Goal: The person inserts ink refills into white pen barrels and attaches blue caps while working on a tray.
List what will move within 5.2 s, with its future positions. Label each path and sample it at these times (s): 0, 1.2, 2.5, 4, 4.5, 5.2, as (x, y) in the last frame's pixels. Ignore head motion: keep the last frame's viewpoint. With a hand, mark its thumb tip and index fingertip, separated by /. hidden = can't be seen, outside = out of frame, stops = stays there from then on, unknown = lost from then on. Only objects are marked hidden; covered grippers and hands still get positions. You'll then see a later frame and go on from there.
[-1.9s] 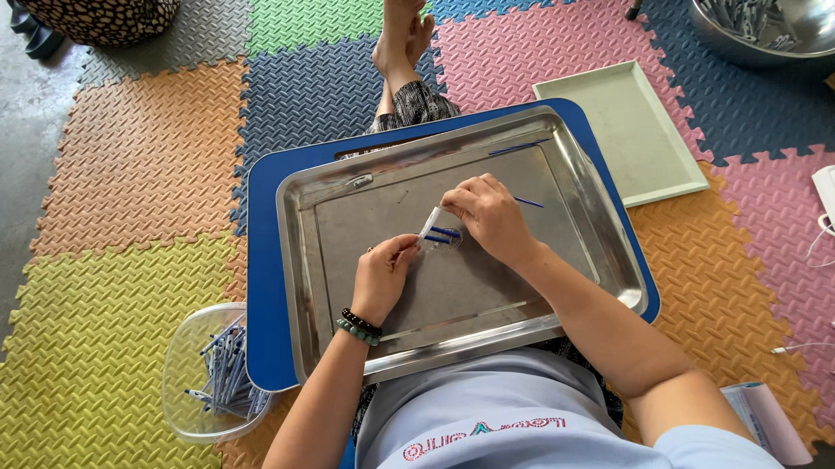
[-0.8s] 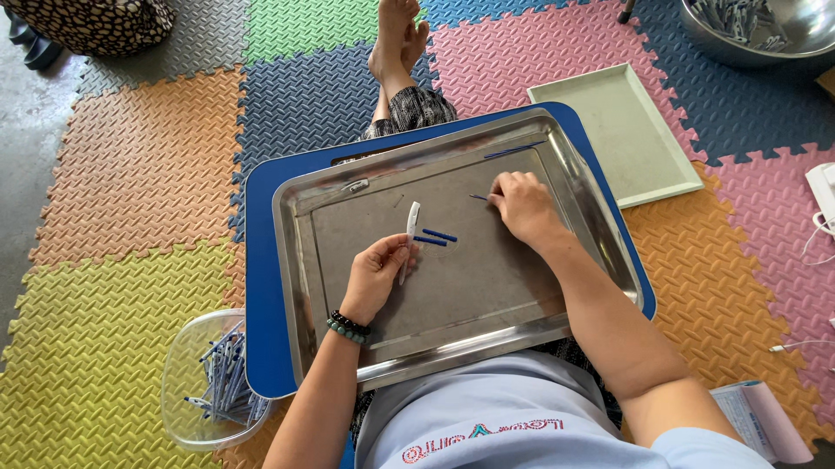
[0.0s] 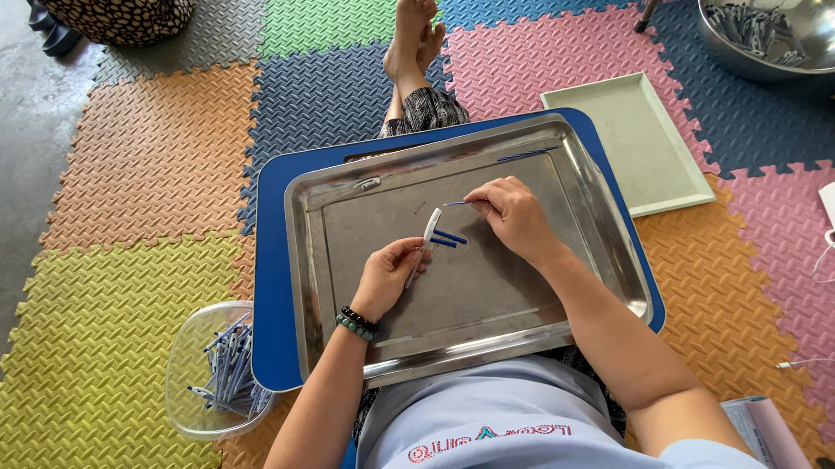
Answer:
thin blue ink refill: (463, 203) (443, 220) hidden hidden hidden hidden
short blue pen cap: (450, 237) (450, 237) (450, 222) stops
left hand: (417, 255)/(423, 243) (425, 261)/(431, 249) (416, 256)/(420, 237) (424, 264)/(429, 246) stops
right hand: (472, 203)/(469, 200) (448, 220)/(433, 210) (455, 224)/(457, 217) (463, 209)/(455, 208) (460, 203)/(463, 197) (454, 214)/(454, 219)

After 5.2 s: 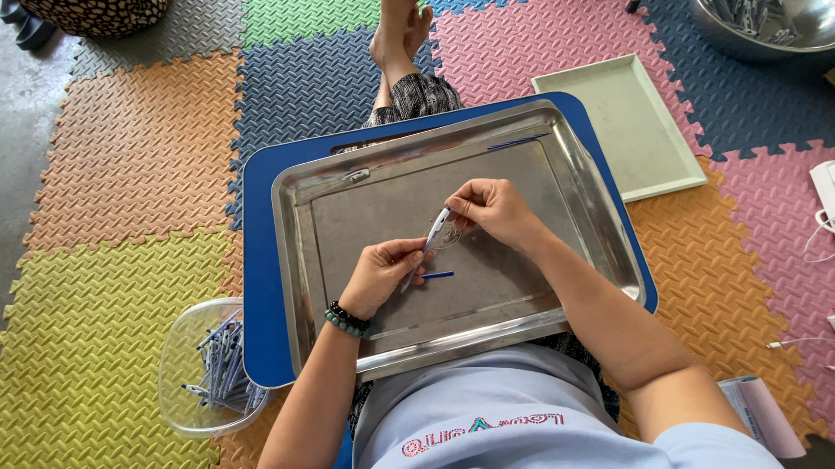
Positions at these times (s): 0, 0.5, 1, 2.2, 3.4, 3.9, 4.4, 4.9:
white pen barrel: (431, 240) (429, 241) (320, 223) hidden hidden hidden hidden hidden
white pen barrel: hidden hidden hidden (394, 207) (401, 230) (414, 232) (411, 231) (353, 223)
thin blue ink refill: (517, 141) (517, 141) (517, 141) (517, 141) (509, 143) (449, 161) (435, 162) hidden
left hand: (422, 255)/(426, 240) (420, 255)/(424, 241) (312, 248)/(314, 230) (388, 237)/(392, 214) (403, 248)/(401, 230) (412, 255)/(408, 236) (408, 254)/(406, 233) (362, 241)/(359, 220)
right hand: (448, 201)/(448, 207) (445, 206)/(446, 212) (444, 206)/(443, 201) (446, 194)/(446, 184) (514, 144)/(513, 137) (449, 172)/(455, 133) (431, 171)/(438, 131) (418, 261)/(421, 249)

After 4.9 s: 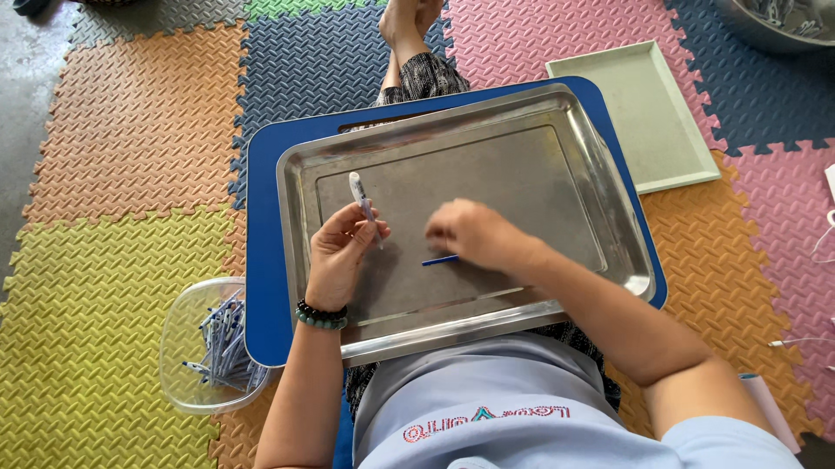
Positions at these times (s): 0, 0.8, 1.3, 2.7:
white pen barrel: (364, 206) (426, 229) (437, 235) (438, 237)
short blue pen cap: (440, 261) (458, 206) (464, 211) hidden
left hand: (373, 224)/(370, 203) (417, 251)/(422, 231) (423, 257)/(431, 239) (423, 255)/(429, 240)
right hand: (429, 247)/(432, 235) (468, 203)/(467, 203) (471, 199)/(473, 198) (460, 211)/(461, 222)

